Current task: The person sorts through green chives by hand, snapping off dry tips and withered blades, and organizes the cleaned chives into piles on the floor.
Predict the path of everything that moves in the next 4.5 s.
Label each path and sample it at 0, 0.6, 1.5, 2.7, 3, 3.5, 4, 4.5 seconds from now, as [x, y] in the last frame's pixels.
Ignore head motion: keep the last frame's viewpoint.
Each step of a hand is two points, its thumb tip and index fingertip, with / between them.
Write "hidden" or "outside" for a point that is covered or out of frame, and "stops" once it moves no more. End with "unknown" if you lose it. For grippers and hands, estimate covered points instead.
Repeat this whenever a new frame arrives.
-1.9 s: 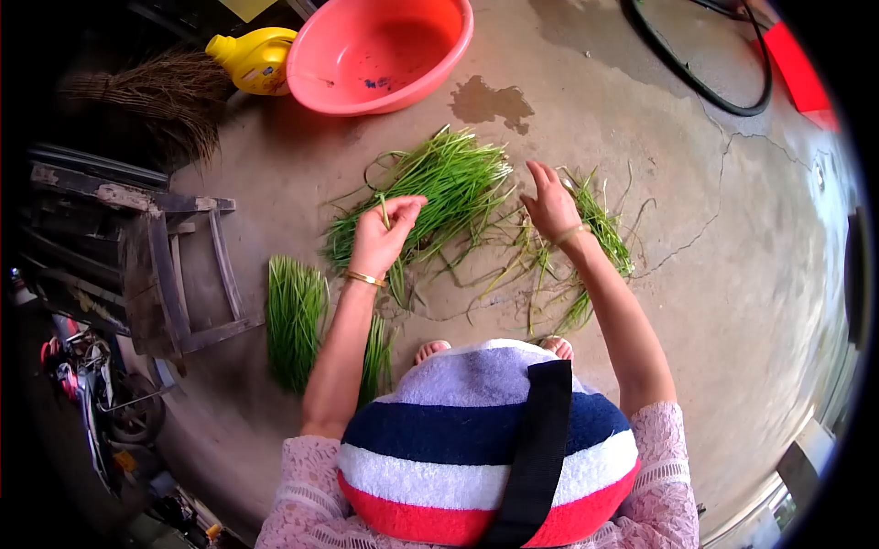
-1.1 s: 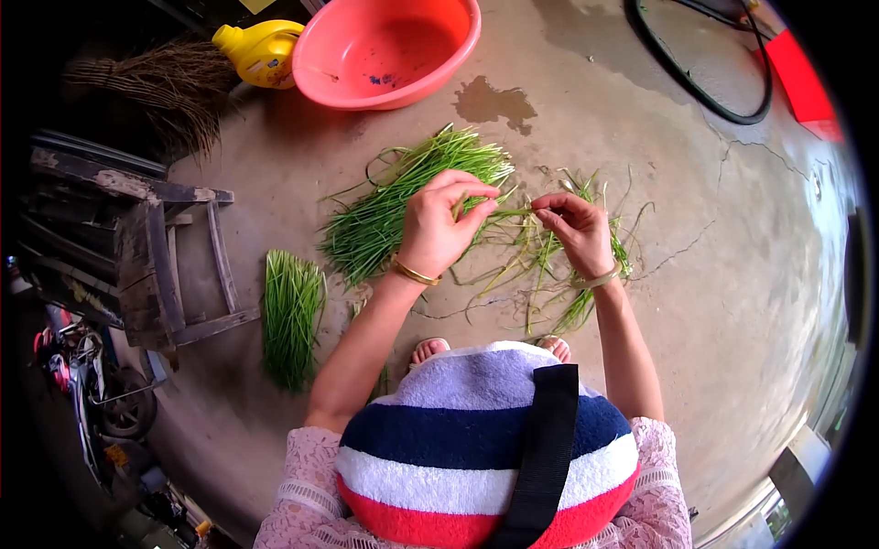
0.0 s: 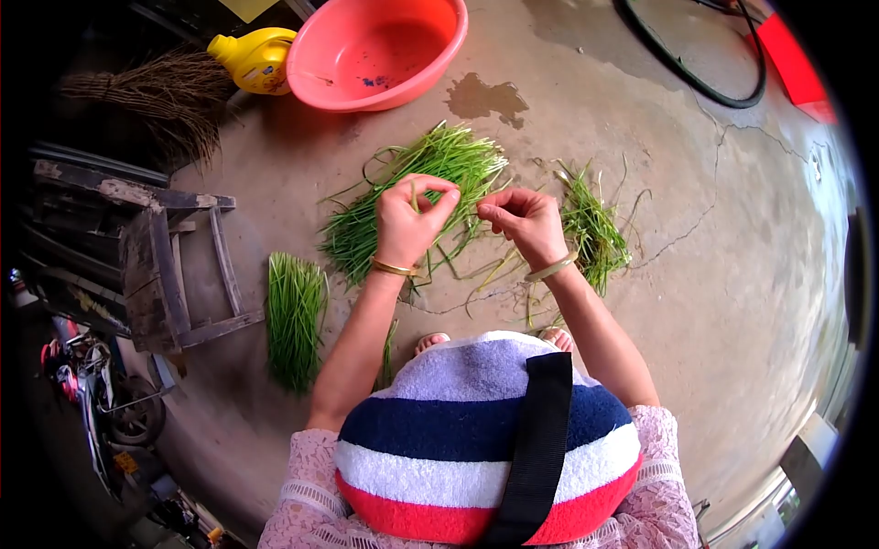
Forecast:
small bunch of green chives: [418, 209] [310, 221] [348, 228] [289, 240] [361, 217] [404, 220] [452, 221] [367, 208]
left hand: [452, 192]/[452, 188] [281, 172]/[294, 162] [313, 184]/[330, 176] [269, 193]/[274, 180] [387, 205]/[378, 207] [428, 216]/[424, 207] [473, 222]/[471, 212] [393, 186]/[396, 180]
right hand: [483, 210]/[483, 208] [532, 221]/[537, 206] [447, 240]/[448, 234] [581, 266]/[587, 255] [536, 214]/[530, 193] [515, 203]/[517, 202] [495, 215]/[498, 200] [501, 230]/[502, 201]

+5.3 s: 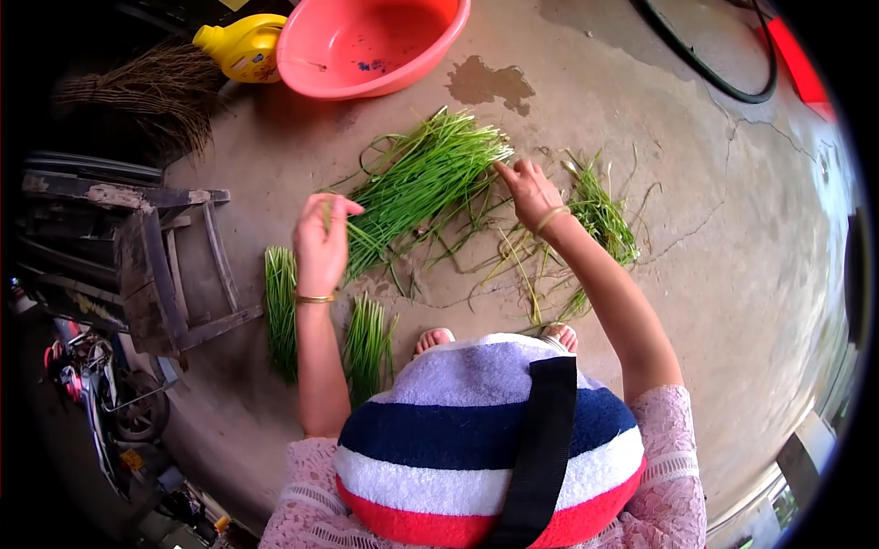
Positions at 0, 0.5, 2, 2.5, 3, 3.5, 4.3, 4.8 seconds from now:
small bunch of green chives: [343, 226] [420, 219] [433, 223] [387, 217] [321, 228] [336, 225] [458, 206] [388, 209]
left hand: [340, 199]/[353, 209] [436, 209]/[442, 199] [461, 222]/[456, 212] [415, 187]/[418, 181] [255, 174]/[274, 160] [250, 187]/[275, 184] [478, 216]/[477, 196] [420, 192]/[417, 191]
right hand: [517, 190]/[507, 176] [516, 214]/[516, 209] [505, 199]/[503, 201] [474, 227]/[474, 183] [517, 253]/[512, 255] [517, 175]/[507, 154] [513, 202]/[512, 196] [541, 193]/[546, 183]

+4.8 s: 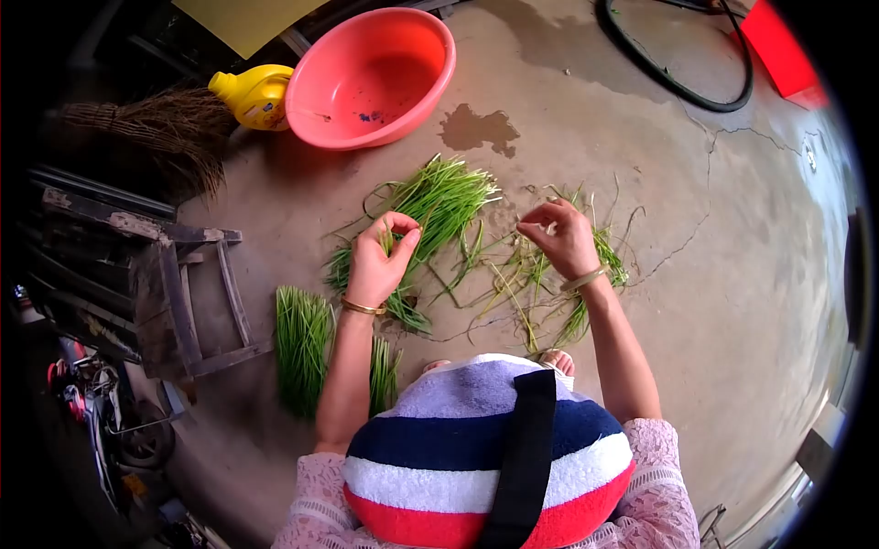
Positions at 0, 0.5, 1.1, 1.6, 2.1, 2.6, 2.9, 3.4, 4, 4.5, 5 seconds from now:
small bunch of green chives: [389, 247] [387, 253] [333, 268] [340, 271] [355, 276] [416, 244] [447, 246] [427, 252] [445, 255] [442, 258] [419, 253]
left hand: [416, 232]/[414, 230] [408, 240]/[410, 237] [277, 233]/[276, 218] [276, 251]/[281, 234] [322, 234]/[351, 248] [443, 238]/[446, 221] [469, 251]/[468, 242] [453, 249]/[450, 243] [458, 253]/[454, 248] [455, 252]/[452, 249] [444, 243]/[446, 241]
right hand: [523, 226]/[528, 217] [520, 200]/[516, 202] [512, 255]/[519, 242] [503, 233]/[510, 197] [497, 198]/[496, 190] [512, 236]/[513, 233] [507, 245]/[505, 236] [506, 235]/[502, 234] [489, 248]/[491, 233] [506, 230]/[504, 222] [484, 234]/[482, 226]

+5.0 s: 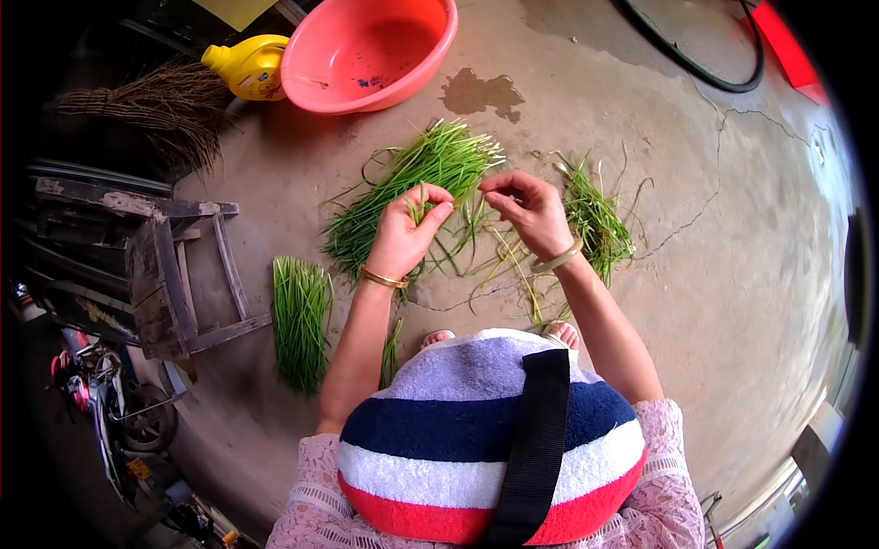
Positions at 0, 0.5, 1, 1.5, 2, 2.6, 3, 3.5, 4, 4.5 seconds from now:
small bunch of green chives: [419, 215] [417, 216] [415, 216] [334, 221] [319, 235] [354, 232] [460, 232] [490, 235] [360, 247] [343, 254]
left hand: [445, 205]/[448, 203] [446, 204]/[449, 202] [454, 202]/[449, 192] [277, 177]/[283, 167] [254, 197]/[263, 191] [365, 203]/[380, 205] [474, 231]/[477, 220] [493, 239]/[492, 232] [351, 215]/[366, 208] [330, 229]/[345, 225]
right hand: [488, 196]/[485, 188] [480, 213]/[481, 204] [463, 214]/[468, 210] [528, 256]/[534, 256] [526, 201]/[529, 174] [518, 205]/[519, 201] [534, 246]/[535, 242] [519, 235]/[521, 235] [543, 204]/[542, 197] [495, 144]/[486, 126]

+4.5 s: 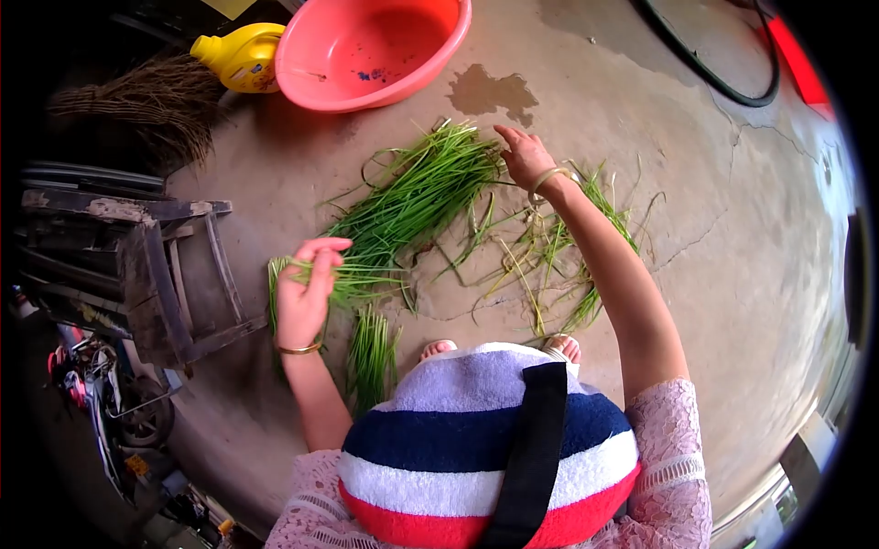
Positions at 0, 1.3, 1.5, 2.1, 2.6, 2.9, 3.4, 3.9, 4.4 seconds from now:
small bunch of green chives: [343, 277] [485, 237] [415, 221] [389, 223] [293, 268] [286, 278] [357, 244] [468, 230] [257, 287]
left hand: [329, 251]/[345, 245] [509, 240]/[509, 227] [455, 211]/[454, 207] [432, 200]/[421, 199] [211, 230]/[209, 222] [209, 242]/[216, 233] [378, 224]/[395, 224] [491, 236]/[490, 223] [173, 272]/[179, 254]
right hand: [506, 150]/[497, 131] [533, 237]/[533, 231] [536, 229]/[530, 223] [473, 232]/[481, 228] [538, 259]/[537, 257] [527, 246]/[531, 241] [528, 169]/[523, 158] [522, 236]/[520, 226] [539, 229]/[536, 222]

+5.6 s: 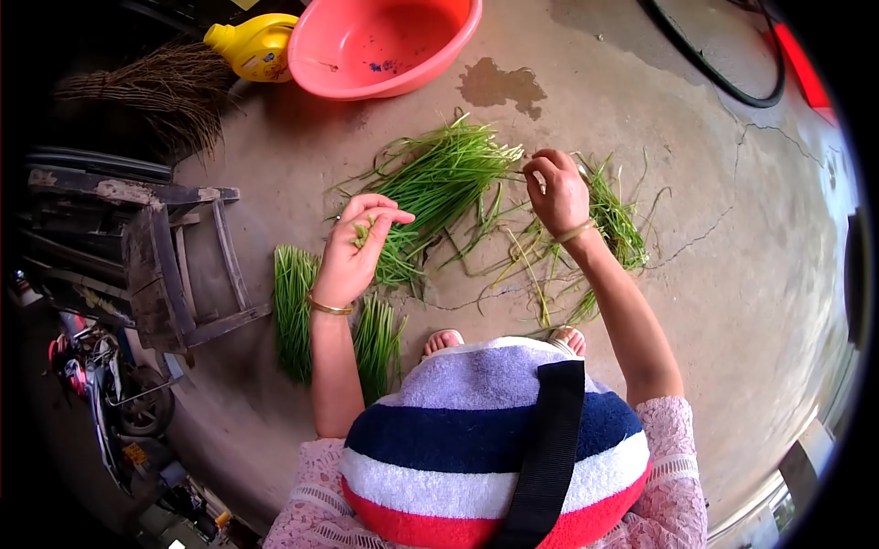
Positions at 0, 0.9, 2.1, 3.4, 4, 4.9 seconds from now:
small bunch of green chives: [376, 243] [478, 221] [444, 215] [288, 249] [352, 223] [484, 230]
left hand: [391, 216]/[403, 218] [501, 224]/[500, 211] [465, 210]/[459, 208] [253, 207]/[270, 215] [382, 201]/[381, 203] [504, 229]/[502, 219]
right hand: [533, 173]/[532, 170] [545, 203]/[538, 207] [591, 189]/[584, 186] [532, 183]/[532, 168] [552, 208]/[553, 204] [523, 233]/[521, 216]

